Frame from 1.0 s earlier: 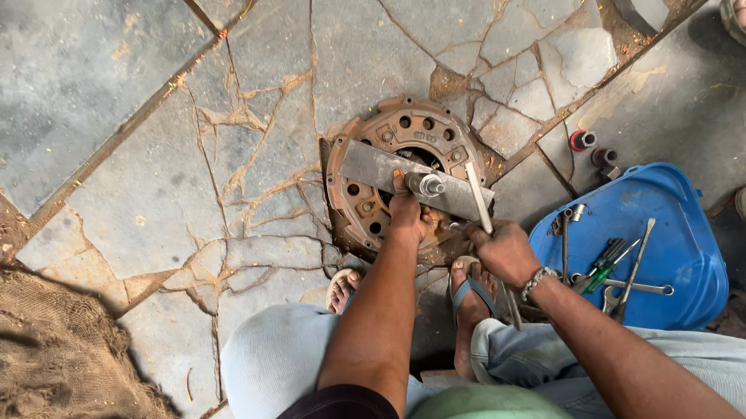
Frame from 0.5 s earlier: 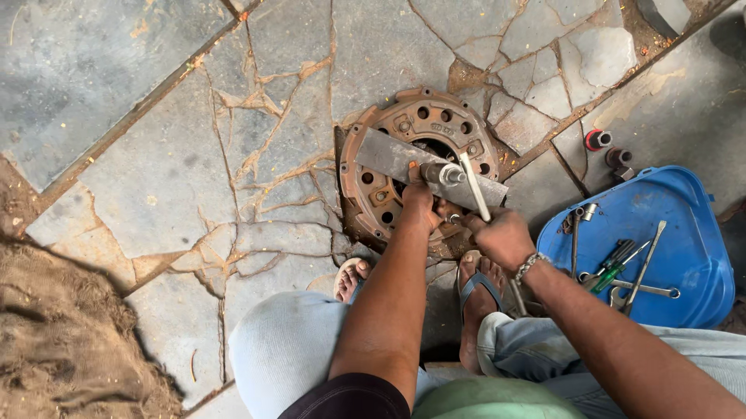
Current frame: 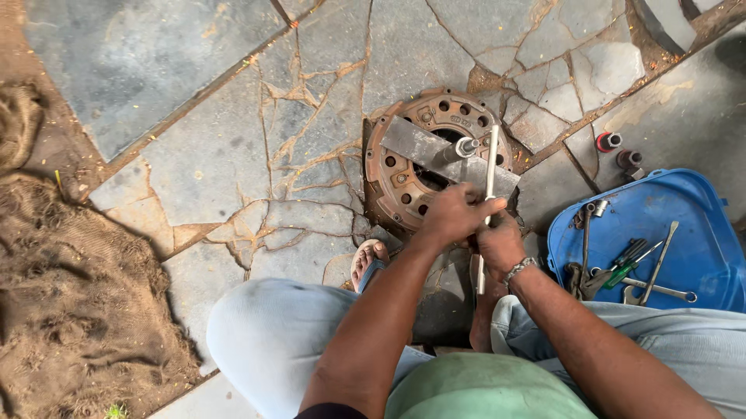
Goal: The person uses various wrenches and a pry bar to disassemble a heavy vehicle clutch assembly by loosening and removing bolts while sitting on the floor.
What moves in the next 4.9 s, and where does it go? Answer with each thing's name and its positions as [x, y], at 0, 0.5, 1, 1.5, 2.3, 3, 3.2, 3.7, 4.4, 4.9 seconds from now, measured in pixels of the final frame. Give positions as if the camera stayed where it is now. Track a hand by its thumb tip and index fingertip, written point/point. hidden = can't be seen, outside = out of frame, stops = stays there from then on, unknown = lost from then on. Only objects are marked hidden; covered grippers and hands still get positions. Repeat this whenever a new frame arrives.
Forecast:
steel sliding T-handle socket wrench: [487, 211] [485, 230] [484, 226] [439, 182] [431, 187] [424, 187] [429, 189] [430, 193] [434, 227] [453, 238]
left hand: [489, 199]/[472, 199] [476, 241]/[499, 212] [463, 217]/[462, 213] [389, 178]/[405, 166] [421, 188]/[400, 175] [389, 218]/[383, 193] [415, 192]/[386, 184] [418, 198]/[385, 189] [424, 238]/[395, 245] [430, 266]/[410, 286]
right hand: [469, 221]/[473, 208] [467, 231]/[482, 215] [481, 236]/[485, 220] [476, 208]/[475, 199] [468, 208]/[465, 196] [474, 216]/[478, 208] [463, 212]/[466, 199] [465, 220]/[465, 204] [470, 224]/[474, 206] [467, 217]/[468, 214]

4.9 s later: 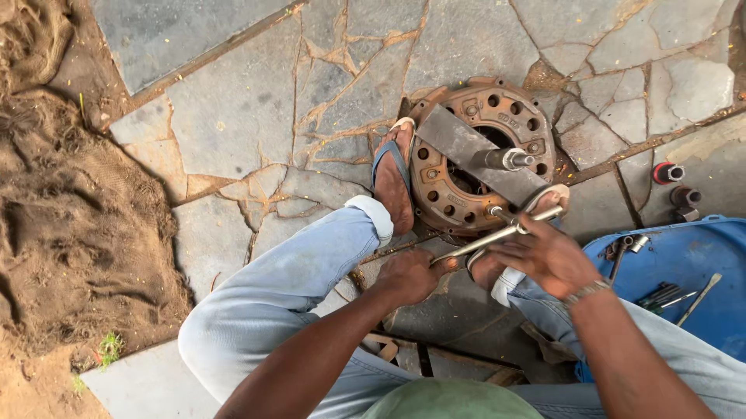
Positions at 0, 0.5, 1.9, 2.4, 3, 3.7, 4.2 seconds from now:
steel sliding T-handle socket wrench: [490, 239] [516, 263] [496, 244] [522, 253] [528, 262] [505, 229] [547, 247]
left hand: [456, 264]/[430, 276] [496, 323]/[475, 326] [459, 266]/[447, 273] [532, 319]/[513, 335] [497, 317]/[471, 286] [452, 230]/[437, 224] [534, 302]/[518, 312]
right hand: [512, 221]/[512, 215] [516, 221]/[505, 226] [525, 218]/[516, 222] [510, 229]/[506, 231] [539, 227]/[531, 228] [540, 212]/[517, 213] [539, 217]/[531, 222]

